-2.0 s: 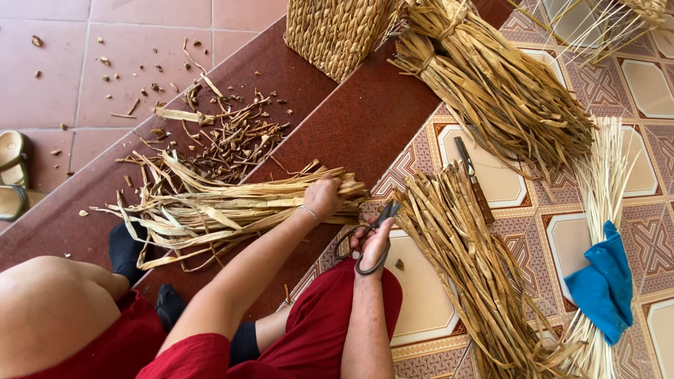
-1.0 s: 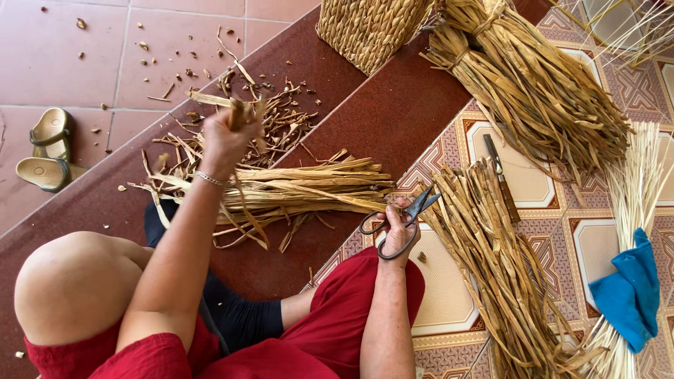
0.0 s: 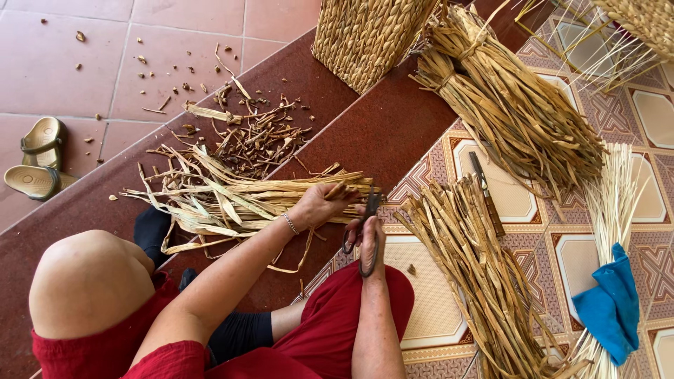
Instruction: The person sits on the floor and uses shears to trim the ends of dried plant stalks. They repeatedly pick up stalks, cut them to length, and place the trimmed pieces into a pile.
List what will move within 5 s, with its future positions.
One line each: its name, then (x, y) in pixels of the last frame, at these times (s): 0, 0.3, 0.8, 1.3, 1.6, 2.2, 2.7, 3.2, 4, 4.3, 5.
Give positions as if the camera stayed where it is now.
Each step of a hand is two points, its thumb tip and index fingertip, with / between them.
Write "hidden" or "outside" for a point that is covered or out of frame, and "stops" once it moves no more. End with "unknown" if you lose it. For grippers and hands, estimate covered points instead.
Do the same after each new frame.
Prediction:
black metal shears: (366, 226) (353, 233) (353, 231) (369, 225) (379, 224) (383, 226) (381, 219) (382, 219) (356, 223) stops
loose bunch of pale dried stalks: (255, 203) (255, 206) (255, 204) (256, 195) (267, 196) (263, 200) (265, 196) (264, 197) (258, 199) stops
left hand: (352, 203)/(359, 195) (348, 202)/(352, 198) (348, 205)/(351, 202) (327, 180)/(333, 184) (317, 139)/(314, 138) (337, 191)/(335, 186) (338, 207)/(337, 203) (356, 220)/(349, 210) (349, 196)/(352, 194) (348, 197)/(352, 193) (347, 201)/(351, 198)
right hand: (375, 218)/(358, 208) (355, 223)/(342, 217) (353, 224)/(344, 222) (381, 215)/(356, 218) (403, 214)/(368, 212) (409, 216)/(375, 213) (389, 209)/(373, 204) (363, 211)/(374, 201) (359, 215)/(345, 207) (357, 215)/(344, 214) (362, 213)/(343, 217)

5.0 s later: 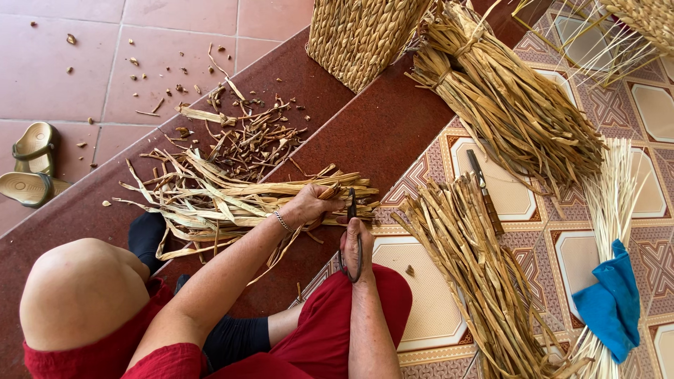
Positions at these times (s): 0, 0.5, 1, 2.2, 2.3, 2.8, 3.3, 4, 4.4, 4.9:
black metal shears: (352, 227) (383, 226) (389, 234) (359, 225) (358, 225) (403, 236) (400, 238) (378, 227) (369, 225) (359, 227)
left hand: (342, 206)/(346, 203) (328, 182)/(330, 185) (350, 202)/(343, 201) (354, 200)/(354, 192) (354, 198)/(354, 191) (359, 199)/(352, 192) (366, 227)/(353, 213) (354, 202)/(342, 199) (347, 205)/(342, 200) (352, 200)/(353, 195)
right hand: (357, 218)/(338, 221) (411, 221)/(375, 211) (411, 222)/(390, 215) (360, 215)/(353, 213) (358, 216)/(350, 218) (433, 232)/(406, 214) (429, 232)/(404, 218) (387, 217)/(367, 217) (368, 214)/(360, 215) (362, 215)/(348, 207)

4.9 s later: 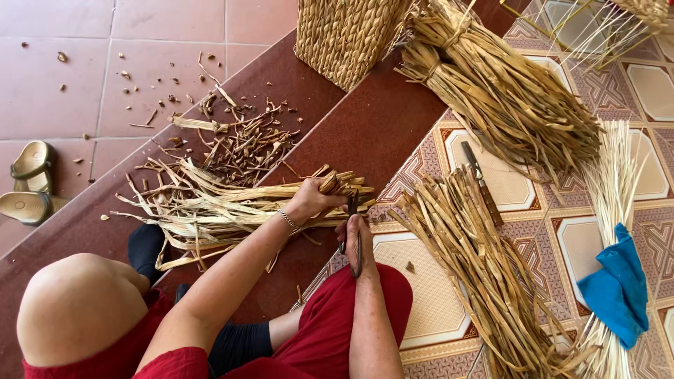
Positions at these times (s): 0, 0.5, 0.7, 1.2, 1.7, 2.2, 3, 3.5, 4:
black metal shears: (354, 227) (350, 227) (348, 227) (348, 229) (371, 225) (405, 241) (359, 228) (353, 228) (350, 226)
left hand: (345, 201)/(346, 195) (342, 202)/(344, 198) (344, 203)/(347, 198) (341, 201)/(343, 199) (339, 199)/(341, 197) (346, 225)/(346, 223) (348, 200)/(353, 186) (350, 195)/(355, 186) (342, 199)/(348, 195)
right hand: (355, 215)/(342, 208) (350, 216)/(341, 213) (347, 218)/(341, 209) (347, 219)/(342, 225) (388, 217)/(361, 213) (439, 240)/(410, 222) (363, 215)/(347, 210) (350, 216)/(347, 212) (350, 220)/(342, 228)

